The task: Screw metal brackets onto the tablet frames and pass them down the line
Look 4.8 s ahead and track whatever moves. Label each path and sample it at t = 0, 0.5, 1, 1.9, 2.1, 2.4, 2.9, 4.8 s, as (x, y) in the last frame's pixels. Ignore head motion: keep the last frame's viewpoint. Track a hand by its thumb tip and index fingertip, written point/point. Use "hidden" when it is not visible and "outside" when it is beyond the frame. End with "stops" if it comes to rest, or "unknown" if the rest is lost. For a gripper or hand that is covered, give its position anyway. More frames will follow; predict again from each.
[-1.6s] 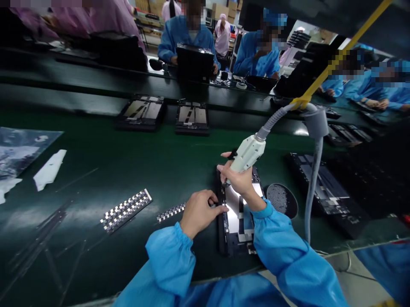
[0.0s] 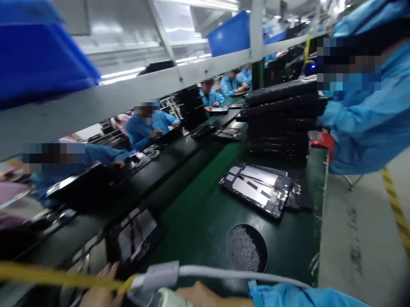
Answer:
white electric screwdriver: (168, 299) (192, 270) (216, 241) (217, 263) (218, 253) (212, 265) (230, 197) (224, 201)

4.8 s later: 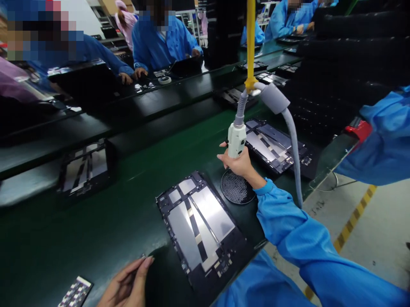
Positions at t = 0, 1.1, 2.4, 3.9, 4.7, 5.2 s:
white electric screwdriver: (236, 141) (175, 189) (158, 206) (249, 136) (163, 186) (161, 196)
black tablet frame with silver panels: (201, 230) (209, 225) (210, 229) (206, 224) (217, 226) (216, 227)
left hand: (148, 257)/(138, 258) (169, 224)/(173, 225) (165, 228)/(163, 222) (174, 225)/(175, 225) (184, 232)/(178, 235) (169, 229)/(173, 225)
right hand: (219, 155)/(222, 147) (134, 234)/(135, 202) (128, 244)/(134, 233) (223, 148)/(228, 139) (136, 219)/(137, 202) (137, 225)/(149, 225)

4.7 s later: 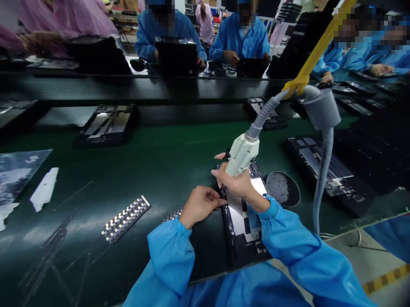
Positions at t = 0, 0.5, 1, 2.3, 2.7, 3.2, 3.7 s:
white electric screwdriver: (242, 156) (235, 162) (319, 154) (310, 155) (309, 147) (302, 152) (296, 153)
black tablet frame with silver panels: (247, 213) (244, 214) (247, 197) (143, 125) stops
round black screw tray: (282, 188) (282, 188) (282, 188) (291, 190) (267, 167) (261, 159) (256, 151)
left hand: (228, 202)/(220, 202) (220, 192)/(217, 192) (273, 260)/(270, 241) (283, 207)/(290, 177) (265, 177)/(262, 150) (260, 167)/(258, 142) (260, 155)/(247, 139)
right hand: (212, 171)/(214, 159) (209, 175)/(218, 180) (246, 163)/(255, 146) (301, 155)/(309, 146) (297, 153)/(297, 149) (290, 153)/(295, 158) (285, 150)/(288, 155)

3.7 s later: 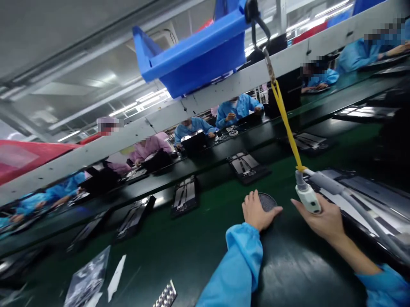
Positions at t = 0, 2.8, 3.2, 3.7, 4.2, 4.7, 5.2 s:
white electric screwdriver: (308, 198) hidden hidden hidden (330, 220) (316, 213) (316, 214)
black tablet frame with silver panels: hidden (239, 278) (244, 275) (250, 271) (258, 267) (253, 260) (253, 258)
round black screw tray: (266, 204) hidden hidden hidden (330, 285) stops
narrow strip of metal brackets: hidden outside outside (194, 301) stops
left hand: (274, 206)/(256, 191) outside outside outside outside outside outside

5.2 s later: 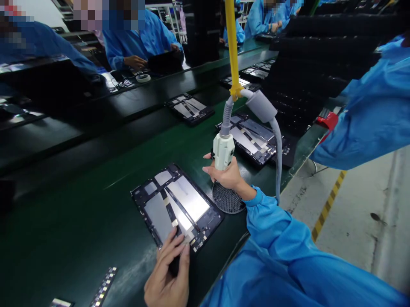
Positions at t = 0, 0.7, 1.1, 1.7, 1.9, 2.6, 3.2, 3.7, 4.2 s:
white electric screwdriver: (224, 152) (237, 146) (185, 161) (120, 187) (119, 186) (152, 173) (225, 149) (229, 147) (114, 184)
black tablet frame with silver panels: (176, 209) (180, 211) (179, 214) (180, 217) (181, 216) (172, 221) (177, 215) (178, 215) (182, 220)
left hand: (186, 248)/(187, 247) (131, 246)/(129, 246) (146, 214)/(147, 216) (149, 212)/(144, 214) (148, 214)/(144, 213) (147, 215)/(146, 218) (155, 214)/(146, 222) (158, 227)/(154, 231) (162, 227)/(157, 235)
right hand: (202, 169)/(204, 160) (200, 168)/(203, 157) (143, 200)/(145, 177) (92, 222)/(97, 202) (92, 223)/(96, 207) (121, 209)/(129, 195) (203, 165)/(207, 157) (203, 164)/(207, 155) (85, 225)/(90, 207)

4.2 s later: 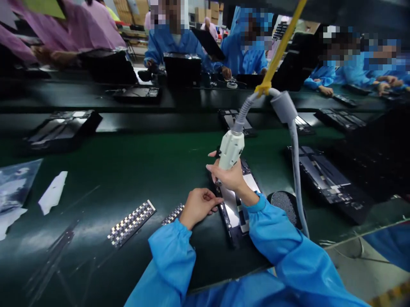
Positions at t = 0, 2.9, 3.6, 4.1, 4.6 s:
white electric screwdriver: (231, 150) (262, 166) (337, 195) (355, 202) (329, 187)
black tablet frame with silver panels: (238, 203) hidden hidden hidden (158, 130)
right hand: (205, 165)/(209, 156) (259, 178)/(261, 171) (311, 208)/(329, 213) (325, 212)/(333, 208) (292, 192)/(287, 175)

